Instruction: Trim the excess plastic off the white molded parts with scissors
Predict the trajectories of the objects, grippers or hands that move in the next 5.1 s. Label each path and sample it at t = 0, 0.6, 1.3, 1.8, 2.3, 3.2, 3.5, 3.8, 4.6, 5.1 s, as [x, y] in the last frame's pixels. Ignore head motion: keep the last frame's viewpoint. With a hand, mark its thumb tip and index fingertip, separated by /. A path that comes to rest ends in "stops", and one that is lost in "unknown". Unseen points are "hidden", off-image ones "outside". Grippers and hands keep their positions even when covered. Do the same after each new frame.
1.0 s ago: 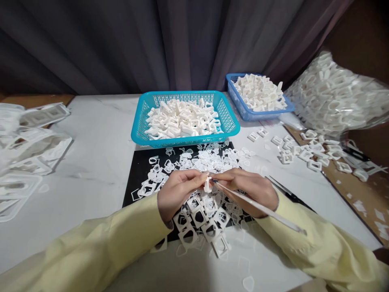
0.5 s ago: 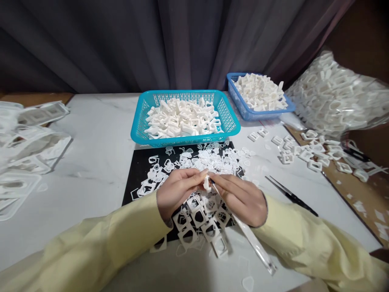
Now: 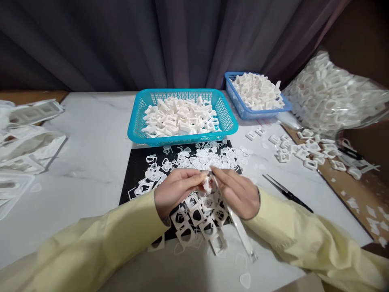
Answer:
craft knife with white wrapped handle: [234, 217] [260, 197] [262, 195] [233, 193] [255, 187] [245, 208] [243, 205] [242, 205] [264, 218] [263, 218]
small red-handled snips: hidden hidden [215, 173] [214, 173] [222, 164] [223, 185] [223, 185] [222, 185] [221, 190] [222, 192]
white molded plastic part: [207, 182] [207, 184] [206, 183] [200, 180] [203, 189] stops
left hand: [209, 175]/[213, 183] [209, 176]/[210, 185] [209, 176]/[208, 185] [202, 172]/[208, 178] [207, 179]/[209, 186] [206, 177]/[204, 191] [206, 178]/[204, 191] [205, 178]/[205, 191] stops
right hand: [218, 183]/[218, 191] [220, 186]/[229, 195] [224, 180]/[228, 188] [216, 183]/[220, 181] [230, 168]/[232, 170] [223, 190]/[225, 178] [222, 189]/[223, 179] [222, 188]/[223, 177] [219, 197]/[221, 194] [219, 198]/[222, 199]

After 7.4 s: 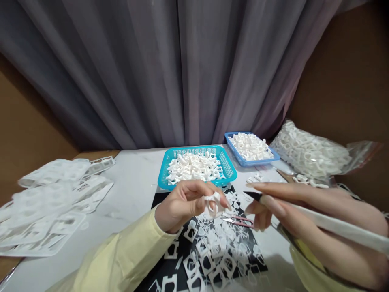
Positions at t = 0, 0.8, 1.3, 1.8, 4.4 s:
craft knife with white wrapped handle: [322, 221] [307, 243] [291, 252] hidden hidden
white molded plastic part: [213, 203] [220, 204] [220, 208] [219, 201] hidden
left hand: [212, 204]/[216, 206] [220, 204]/[223, 207] [221, 209]/[223, 207] [223, 202]/[226, 205] [179, 212]/[179, 216]
right hand: [267, 204]/[255, 194] [254, 227]/[256, 237] [238, 216]/[241, 232] unknown

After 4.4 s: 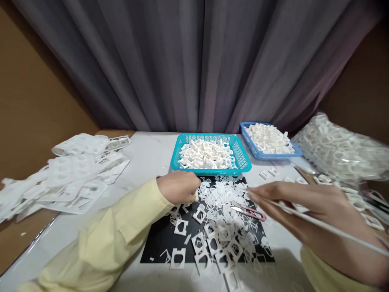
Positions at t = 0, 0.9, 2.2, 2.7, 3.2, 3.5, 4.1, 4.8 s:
craft knife with white wrapped handle: hidden [297, 206] [316, 240] [294, 243] [273, 241] [272, 241] [303, 242] [265, 243]
white molded plastic part: [197, 195] [222, 189] hidden hidden [224, 189] stops
left hand: [191, 194]/[191, 198] [223, 202]/[223, 198] unknown

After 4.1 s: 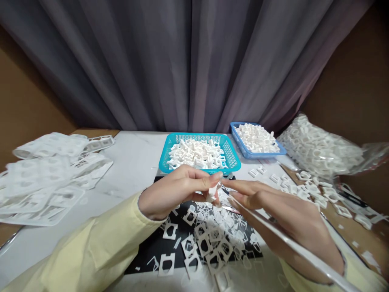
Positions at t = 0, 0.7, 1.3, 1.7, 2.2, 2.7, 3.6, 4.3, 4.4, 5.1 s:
craft knife with white wrapped handle: [289, 242] [253, 246] [237, 233] [313, 202] [325, 230] [293, 248] [272, 229] [316, 239] [312, 242] [250, 255]
white molded plastic part: [214, 192] [212, 190] [210, 183] [216, 196] [219, 196] [221, 196] [220, 202] [222, 200] [222, 200] [214, 192]
left hand: [222, 180]/[221, 204] [222, 176]/[221, 198] [222, 174]/[218, 193] [226, 178]/[230, 207] [226, 182]/[223, 210] [227, 180]/[220, 209] [228, 185]/[230, 218] [228, 184]/[223, 216] [228, 185]/[221, 217] [224, 175]/[222, 203]
right hand: [243, 208]/[236, 213] [237, 203]/[218, 192] [226, 187]/[218, 186] [248, 178]/[254, 187] [244, 204]/[246, 211] [242, 207]/[239, 214] [239, 185]/[233, 187] [246, 210]/[252, 221] [247, 212]/[251, 227] [237, 223]/[221, 208]

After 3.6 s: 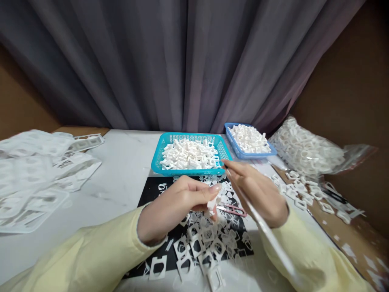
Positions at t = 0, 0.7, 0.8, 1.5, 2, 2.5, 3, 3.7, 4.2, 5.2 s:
craft knife with white wrapped handle: [263, 225] [302, 233] [299, 236] [242, 252] [294, 191] [294, 201] [283, 199] [285, 202] [283, 201] [247, 208]
white molded plastic part: [213, 201] [216, 199] [216, 199] [208, 191] [206, 193] [208, 194] [209, 196] [209, 201] [215, 198] [208, 205]
left hand: [222, 184]/[223, 217] [221, 183]/[216, 215] [222, 184]/[215, 216] [218, 175]/[216, 202] [212, 177]/[219, 192] [213, 179]/[218, 197] [218, 186]/[221, 202] [220, 179]/[223, 211] [226, 189]/[221, 214] [219, 188]/[214, 228]
right hand: [232, 184]/[226, 187] [239, 208]/[244, 219] [240, 210]/[244, 225] [230, 221]/[214, 207] [230, 181]/[238, 192] [232, 194]/[241, 205] [228, 196]/[228, 200] [230, 205]/[229, 208] [228, 213]/[225, 213] [238, 192]/[236, 183]

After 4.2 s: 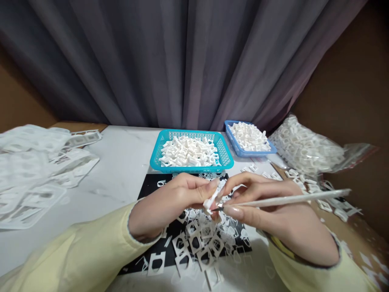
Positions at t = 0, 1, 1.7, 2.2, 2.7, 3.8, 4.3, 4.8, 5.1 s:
craft knife with white wrapped handle: [284, 200] [246, 206] [281, 205] [313, 252] [308, 270] stops
small red-handled snips: [230, 208] [230, 208] [248, 180] [242, 220] [243, 252] [237, 247] [235, 248] stops
white molded plastic part: [213, 196] [206, 203] [208, 215] [208, 223] [206, 226] [205, 240] [205, 240] [205, 244] [205, 245]
left hand: [225, 187]/[220, 213] [218, 186]/[212, 227] [226, 202]/[220, 238] [224, 208]/[217, 254] [228, 213]/[205, 254] [226, 226]/[211, 275] [228, 228]/[213, 277] [230, 232]/[210, 281] [235, 236]/[210, 279]
right hand: [227, 212]/[224, 212] [237, 189]/[235, 181] [256, 184]/[247, 177] [259, 225]/[257, 207] [258, 265]/[235, 240] [252, 246]/[243, 227] [249, 249]/[240, 231] [251, 253]/[238, 229] [253, 254]/[239, 228]

